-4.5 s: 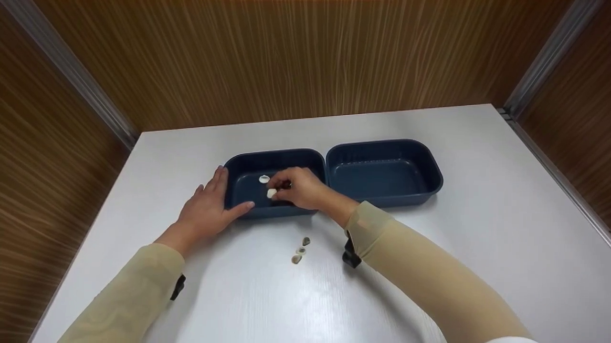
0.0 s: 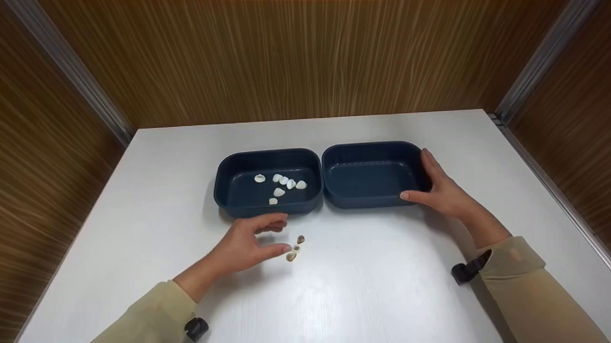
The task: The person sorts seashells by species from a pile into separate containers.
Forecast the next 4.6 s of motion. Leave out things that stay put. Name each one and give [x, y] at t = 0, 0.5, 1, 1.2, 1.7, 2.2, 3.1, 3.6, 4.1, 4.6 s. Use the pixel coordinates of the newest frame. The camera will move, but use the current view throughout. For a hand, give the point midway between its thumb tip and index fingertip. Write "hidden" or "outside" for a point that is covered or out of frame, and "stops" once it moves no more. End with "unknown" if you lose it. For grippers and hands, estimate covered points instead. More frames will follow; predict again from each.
brown and white seashell: [291, 256] [291, 256] [292, 255] [292, 256] [291, 254] [293, 250] [291, 249] [292, 246] [290, 236] [310, 211]
left hand: [293, 229] [298, 247] [298, 256] [297, 257] [296, 252] [298, 247] [296, 250] [296, 246] [295, 236] [315, 211]

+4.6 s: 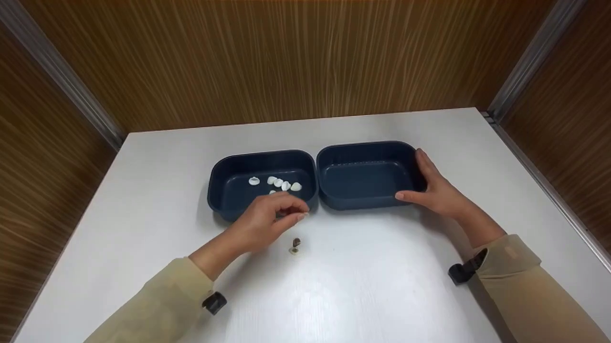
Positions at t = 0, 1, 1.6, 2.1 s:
brown and white seashell: [305, 213] [355, 196] stops
left hand: [311, 213] [351, 165] [329, 195] [305, 238]

